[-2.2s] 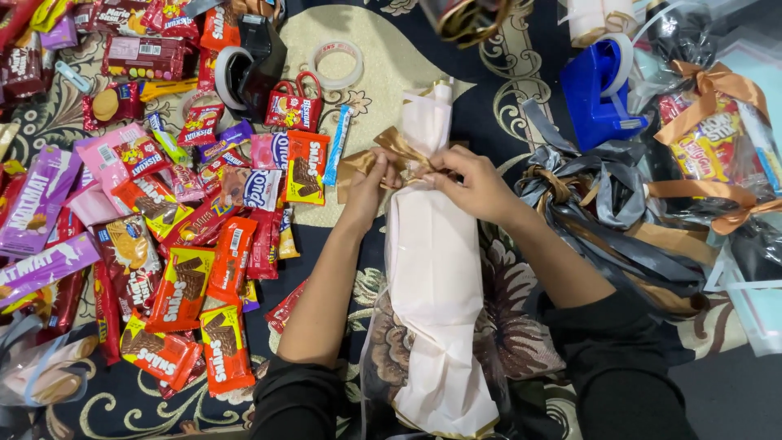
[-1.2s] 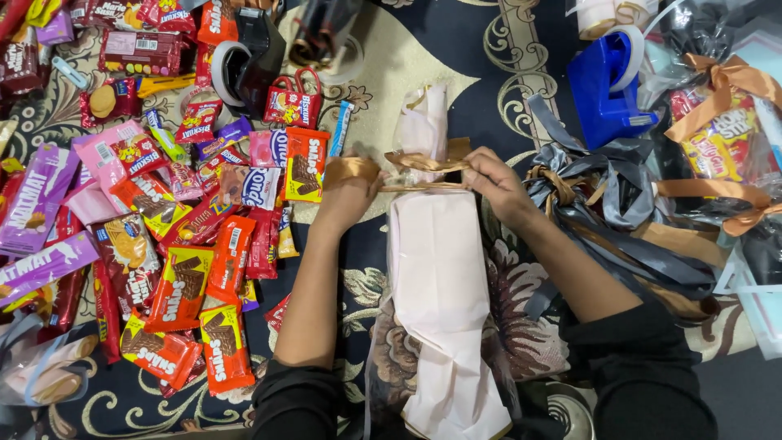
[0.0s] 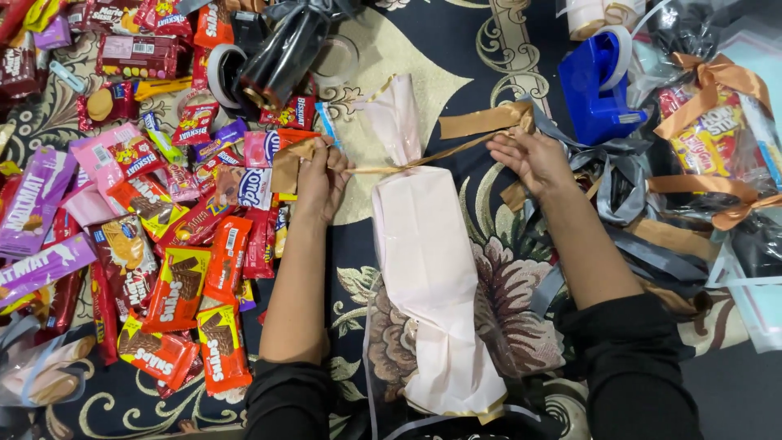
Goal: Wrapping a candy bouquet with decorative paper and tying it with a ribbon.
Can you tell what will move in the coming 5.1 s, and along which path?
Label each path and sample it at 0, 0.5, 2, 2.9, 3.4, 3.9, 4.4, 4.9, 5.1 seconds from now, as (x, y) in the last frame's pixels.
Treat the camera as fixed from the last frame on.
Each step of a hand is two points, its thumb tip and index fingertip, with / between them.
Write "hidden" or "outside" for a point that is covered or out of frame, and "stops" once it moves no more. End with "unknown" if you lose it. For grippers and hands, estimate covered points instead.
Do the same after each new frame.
gold satin ribbon: (408, 166) (407, 163) (400, 164) (391, 145) (386, 138) (382, 137) (397, 133) (422, 135) (412, 131)
left hand: (317, 139)/(332, 141) (376, 176)/(355, 186) (391, 160)/(396, 169) (407, 134)/(406, 136) (396, 128)/(378, 122) (397, 152)/(379, 163) (369, 145)/(377, 130) (369, 143)/(367, 136) (386, 137)/(392, 125)
right hand: (516, 129)/(508, 134) (494, 134)/(513, 119) (439, 163)/(457, 162) (451, 173)/(453, 153) (429, 175)/(428, 142) (402, 173)/(406, 160) (418, 139)/(413, 132) (493, 109)/(507, 85) (444, 114)/(455, 65)

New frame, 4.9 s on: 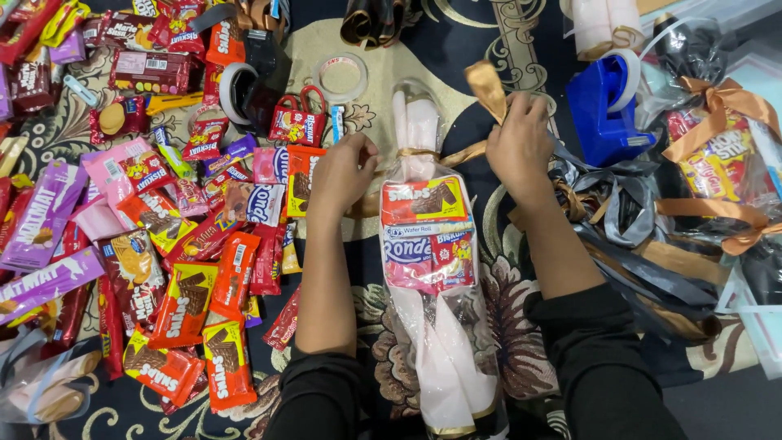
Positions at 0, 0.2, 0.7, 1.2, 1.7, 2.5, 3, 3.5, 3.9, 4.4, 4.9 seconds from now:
gold satin ribbon: (428, 155) (418, 152) (421, 155) (428, 155) (418, 154) (417, 161) (414, 176) (416, 170) (422, 173) (418, 183) (407, 186)
left hand: (375, 163)/(373, 156) (392, 157)/(398, 146) (375, 176)/(376, 168) (366, 214)/(372, 207) (287, 135)/(269, 114) (389, 174)/(394, 162) (409, 196)/(410, 185) (412, 196)/(399, 197) (412, 198)/(408, 187) stops
right hand: (499, 130)/(513, 107) (451, 136)/(462, 90) (459, 145)/(452, 143) (507, 119)/(522, 122) (540, 88)/(542, 94) (438, 167)/(435, 161) (435, 191)/(433, 185) (430, 188)/(434, 187) (419, 189)/(436, 168) (425, 192)/(413, 170) (414, 191)/(406, 169)

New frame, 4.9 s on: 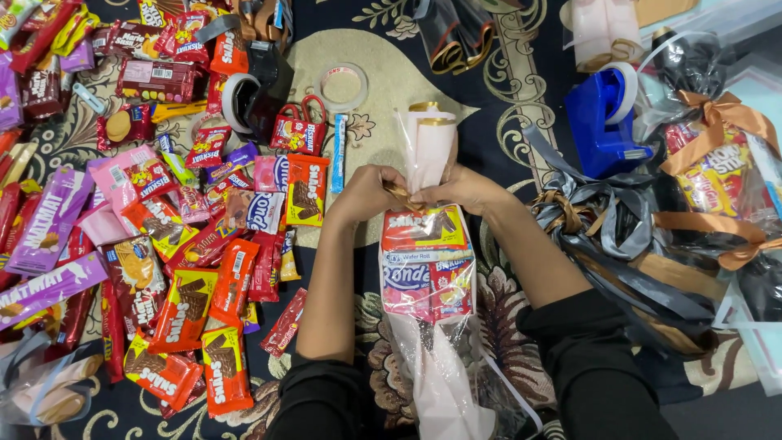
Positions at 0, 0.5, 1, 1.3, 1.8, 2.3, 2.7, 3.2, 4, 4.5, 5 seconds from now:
pink paper candy bouquet in clear wrap: (428, 284) (424, 276) (422, 274) (423, 274) (423, 276) (425, 276) (417, 276) (421, 275) (421, 277) (422, 269) (420, 267)
gold satin ribbon: (406, 198) (396, 186) (395, 190) (410, 186) (425, 188) (455, 190) (469, 202) (443, 183) (422, 190) (420, 183) (422, 183)
left hand: (409, 208)/(410, 195) (358, 192)/(358, 191) (358, 224)/(346, 223) (376, 205)/(398, 204) (448, 170)/(422, 174) (437, 177)/(429, 174) (425, 177)/(410, 172) (423, 168)/(409, 180) (399, 185)/(375, 187) (374, 192)/(383, 182) (387, 187)/(391, 169)
right hand: (412, 203)/(405, 181) (417, 184)/(422, 169) (414, 182)/(423, 165) (411, 182)/(420, 162) (412, 182)/(421, 173) (482, 186)/(479, 179) (552, 231)/(547, 225) (469, 176)/(460, 156) (445, 186)/(450, 187) (461, 172)/(453, 150) (482, 173)/(452, 153)

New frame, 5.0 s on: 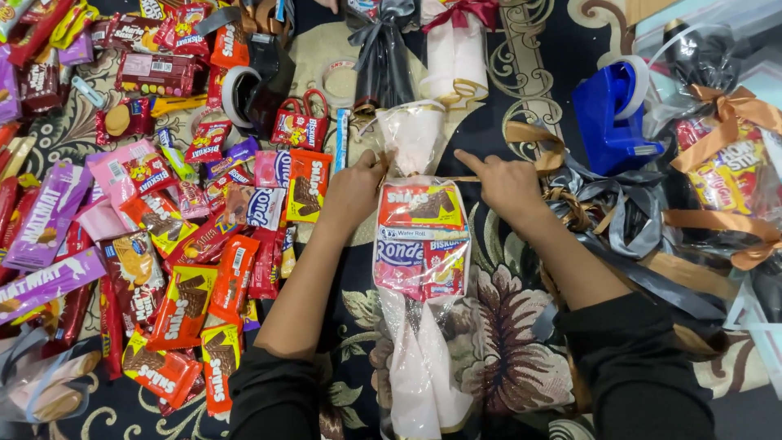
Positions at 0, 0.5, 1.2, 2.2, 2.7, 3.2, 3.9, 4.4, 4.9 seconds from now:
gold satin ribbon: (425, 178) (412, 183) (436, 137) (419, 167) (413, 142) (409, 169) (409, 179) (406, 174) (414, 162)
left hand: (390, 183)/(394, 164) (348, 161)/(363, 151) (373, 152)/(374, 135) (393, 147)/(403, 153) (393, 123)/(402, 118) (285, 170)/(290, 179) (362, 189)/(369, 167) (352, 180)/(356, 175) (402, 169)/(403, 158)
right hand: (487, 170)/(456, 149) (496, 166)/(522, 185) (459, 116)/(419, 79) (424, 173)/(420, 177) (432, 152)/(423, 157) (509, 161)/(503, 159) (454, 181)/(451, 161) (462, 164)/(466, 168) (420, 139)/(431, 151)

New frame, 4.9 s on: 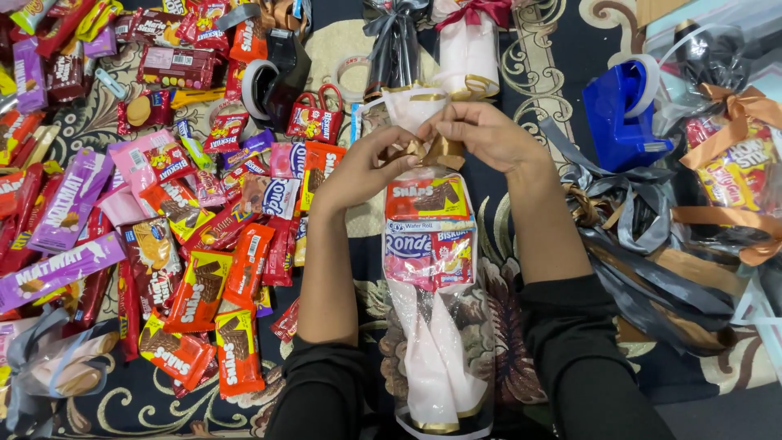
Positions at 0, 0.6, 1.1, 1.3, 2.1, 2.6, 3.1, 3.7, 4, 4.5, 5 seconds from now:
gold satin ribbon: (428, 153) (413, 146) (422, 142) (420, 135) (424, 131) (416, 150) (403, 148) (404, 150) (401, 153) (403, 158) (411, 156)
left hand: (416, 159)/(417, 149) (404, 148)/(413, 135) (421, 140)/(421, 134) (420, 133)/(422, 138) (408, 141)/(413, 141) (403, 149)/(411, 146) (394, 131)/(403, 139) (400, 139)/(414, 116) (400, 143)/(394, 142) (364, 160)/(358, 165) (358, 160)/(354, 146)
right hand: (435, 130)/(444, 141) (414, 161)/(410, 147) (420, 144)/(415, 118) (429, 133)/(422, 112) (415, 141)/(417, 110) (423, 140)/(416, 121) (420, 136)/(412, 133) (425, 132)/(412, 136) (415, 141)/(418, 149) (453, 145)/(460, 137) (460, 136)/(464, 129)

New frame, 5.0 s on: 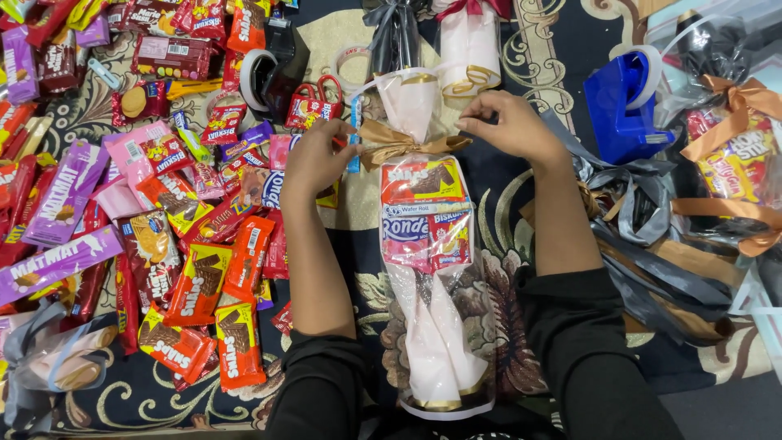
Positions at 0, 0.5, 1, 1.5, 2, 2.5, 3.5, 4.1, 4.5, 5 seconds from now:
gold satin ribbon: (411, 145) (416, 147) (422, 143) (426, 143) (410, 145) (412, 145) (416, 148) (416, 148) (411, 145) (391, 139)
left hand: (358, 149)/(353, 135) (409, 147)/(414, 146) (408, 150)/(410, 149) (419, 150)/(419, 146) (387, 129)/(367, 131) (340, 118)/(335, 124) (381, 155)/(372, 158) (350, 170)/(349, 172) (377, 198)/(366, 213) (397, 236)/(391, 252)
right hand: (460, 124)/(464, 118) (429, 142)/(432, 140) (461, 124)/(462, 126) (455, 127)/(456, 129) (423, 130)/(423, 122) (424, 144)/(420, 144) (454, 142)/(458, 146) (444, 142)/(464, 144) (457, 173)/(471, 181) (449, 192)/(469, 187)

